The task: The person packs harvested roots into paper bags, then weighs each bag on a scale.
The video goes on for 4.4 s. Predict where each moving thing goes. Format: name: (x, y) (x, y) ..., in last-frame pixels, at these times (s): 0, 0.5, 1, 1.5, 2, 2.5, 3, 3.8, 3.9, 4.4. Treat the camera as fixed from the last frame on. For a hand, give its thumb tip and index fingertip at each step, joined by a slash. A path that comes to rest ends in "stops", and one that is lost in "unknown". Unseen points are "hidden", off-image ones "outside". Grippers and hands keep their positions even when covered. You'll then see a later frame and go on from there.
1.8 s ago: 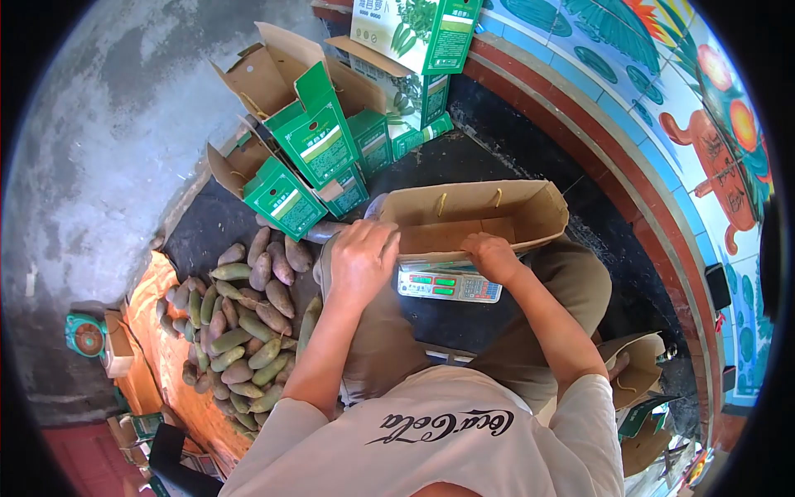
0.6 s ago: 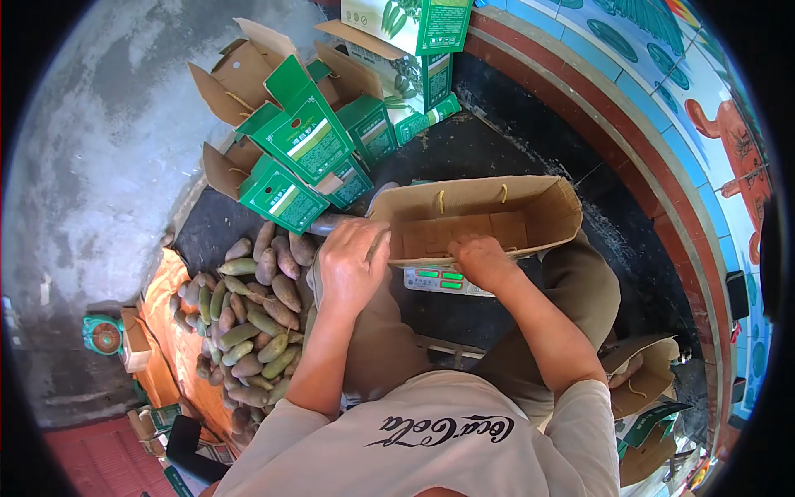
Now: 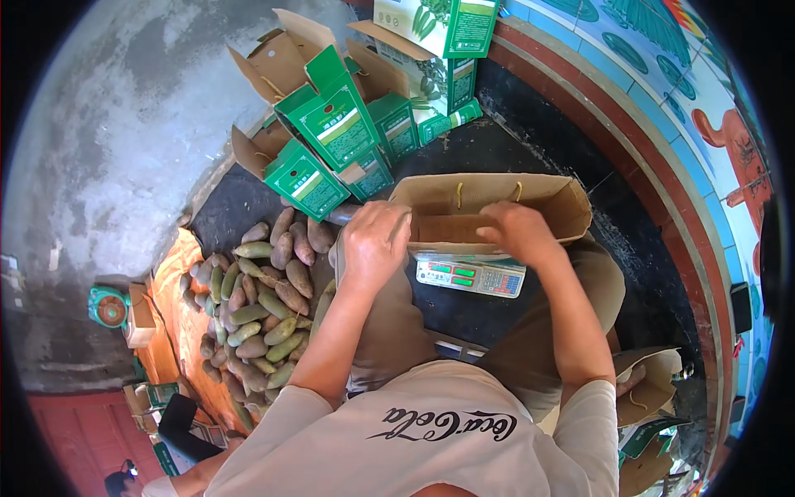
open brown paper bag with yellow handles: (491, 212) (518, 203) (542, 192) (531, 188) (509, 182) (516, 177) (498, 175) (468, 209) stops
left hand: (403, 217)/(403, 211) (409, 215)/(409, 207) (409, 211)/(411, 204) (410, 211)/(410, 205) (407, 214)/(407, 205) (408, 211)/(410, 202) (362, 200)/(367, 195) (338, 328)/(326, 325) (335, 335)/(320, 330) (325, 349)/(305, 343)
right hand: (484, 231)/(488, 213) (480, 333)/(476, 316) (552, 365)/(546, 374) (536, 382)/(536, 382) (494, 407)/(526, 393) (500, 333)/(502, 339) (479, 332)/(480, 324) (478, 228)/(483, 228) (474, 233)/(478, 233) (464, 240)/(471, 240)

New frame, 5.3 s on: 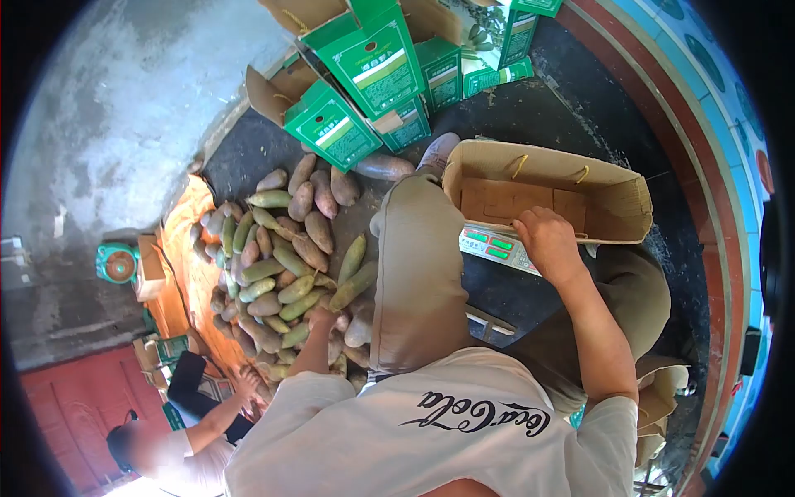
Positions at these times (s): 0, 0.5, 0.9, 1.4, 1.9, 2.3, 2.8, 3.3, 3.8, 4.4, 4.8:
open brown paper bag with yellow handles: (547, 193) (544, 199) (530, 201) (529, 201) (535, 203) (538, 204) (542, 204) (556, 202) (558, 199) (572, 204) (564, 201)
long olive-green radish: (354, 286) (356, 283) (360, 282) (356, 276) (354, 267) (356, 264) (351, 266) (338, 261) (302, 161) (513, 163) (553, 185)
left hand: (341, 313)/(325, 314) (330, 312)/(326, 312) (332, 309)/(326, 310) (332, 298)/(324, 301) (330, 282)/(327, 287) (323, 273)/(326, 275) (330, 280)/(328, 282) (322, 262)/(324, 265) (253, 179)/(264, 187) (536, 149)/(540, 163) (583, 190)/(579, 195)
right hand: (518, 226)/(527, 227) (519, 227)/(527, 226) (519, 222)/(527, 223) (519, 221)/(527, 223) (518, 226)/(528, 227) (520, 234)/(528, 231) (521, 237)/(527, 231) (526, 241)/(532, 233) (543, 230)/(539, 229) (536, 234)/(533, 230) (537, 241)/(534, 238)

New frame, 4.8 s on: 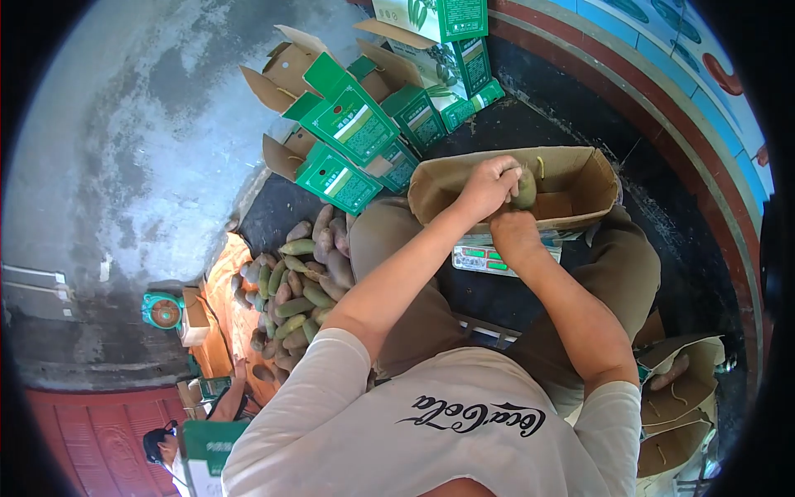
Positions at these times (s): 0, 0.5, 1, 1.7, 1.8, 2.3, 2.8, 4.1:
open brown paper bag with yellow handles: (514, 191) (516, 190) (503, 191) (492, 188) (491, 187) (488, 182) (497, 185) (519, 190)
long olive-green radish: (523, 186) hidden hidden hidden hidden (501, 224) stops
left hand: (519, 174)/(520, 180) (431, 163)/(437, 153) (344, 258)/(346, 255) (407, 282)/(395, 267) (408, 279)/(396, 263) (433, 261)/(428, 246) (423, 260)/(415, 246) (425, 194)/(394, 159)
right hand: (502, 234)/(501, 234) (500, 224)/(499, 223) (497, 224)/(500, 219) (495, 222)/(496, 215) (494, 222)/(496, 215) (493, 224)/(492, 213) (494, 222)/(495, 216) (495, 227)/(494, 224)

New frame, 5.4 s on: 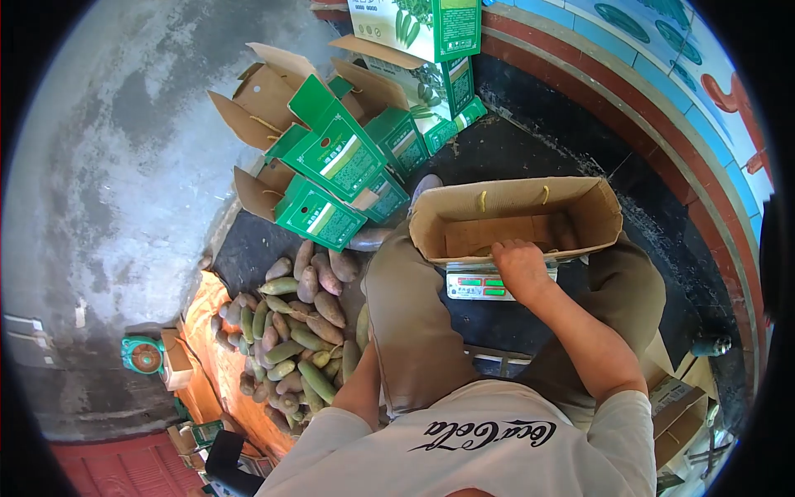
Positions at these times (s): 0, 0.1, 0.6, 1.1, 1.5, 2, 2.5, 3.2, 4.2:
open brown paper bag with yellow handles: (515, 221) (515, 222) (512, 221) (511, 220) (510, 221) (513, 221) (519, 221) (536, 222) (520, 223)
large plump brown root: hidden hidden hidden hidden hidden hidden (335, 304) (495, 225) (537, 225)
left hand: (396, 326)/(393, 319) (401, 330)/(397, 324) (408, 333)/(403, 326) (412, 333)/(406, 326) (416, 333)/(407, 325) (398, 336)/(387, 328) (346, 307)/(309, 301) (497, 234)/(460, 192) (516, 226)/(499, 209)

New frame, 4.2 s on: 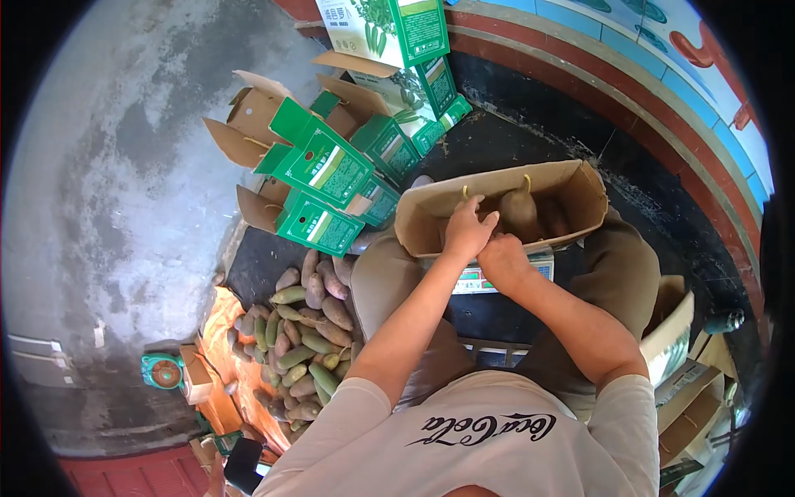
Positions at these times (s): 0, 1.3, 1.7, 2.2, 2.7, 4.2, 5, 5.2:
open brown paper bag with yellow handles: (501, 211) (498, 211) (504, 213) (506, 211) (505, 213) (475, 211) (465, 213) (472, 211)
large plump brown root: (518, 211) (521, 208) (521, 210) (520, 213) (520, 213) (502, 224) (507, 215) (516, 214)
white and green printed paper bag: (667, 331) (667, 331) (667, 331) (647, 337) (652, 349) (677, 247) stops
left hand: (495, 215)/(479, 200) (424, 214)/(405, 208) (427, 213)/(409, 205) (429, 216)/(411, 206) (426, 217)/(410, 207) (443, 226)/(412, 212) stops
right hand: (489, 259)/(488, 258) (517, 215)/(530, 202) (527, 238)/(531, 225) (593, 320)/(596, 312) (618, 366)/(628, 349) (507, 217)/(491, 216) (503, 218)/(492, 204) (454, 213)/(450, 201)

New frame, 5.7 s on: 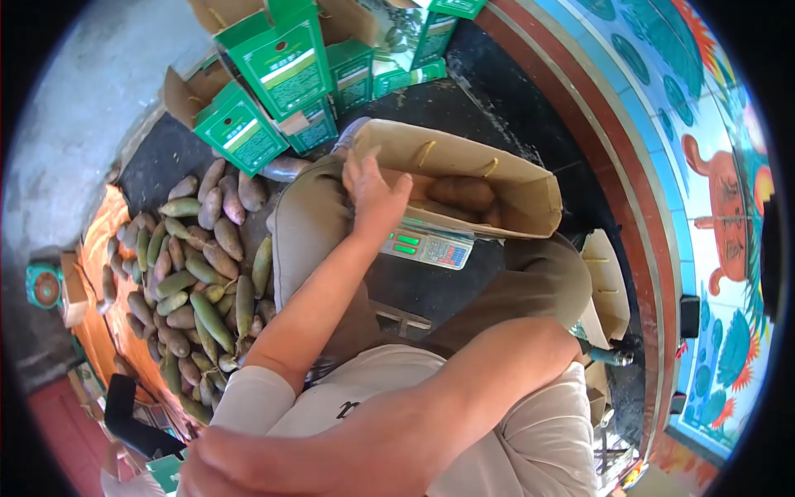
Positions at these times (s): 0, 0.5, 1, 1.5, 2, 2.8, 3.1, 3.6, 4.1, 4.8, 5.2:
open brown paper bag with yellow handles: (453, 181) (454, 181) (454, 179) (446, 183) (453, 182) (440, 183) (438, 181) (434, 178) (434, 178) (453, 185) (458, 189)
tapered light green radish: (262, 265) (262, 265) (262, 265) (262, 265) (262, 265) (262, 265) (262, 265) (263, 253) (275, 279) (240, 206) (340, 149)
left hand: (406, 179)/(373, 147) (406, 177)/(374, 145) (408, 179)/(375, 145) (410, 184)/(375, 148) (402, 175)/(376, 132) (252, 283)/(232, 276) (263, 284)/(245, 270) (278, 254)/(261, 239) (289, 277)/(288, 266) (237, 210)/(218, 205) (342, 165)/(315, 128)
right hand: (206, 494)/(197, 483) outside (415, 253)/(401, 218) (442, 232)/(447, 220) (435, 228)/(444, 221) stops

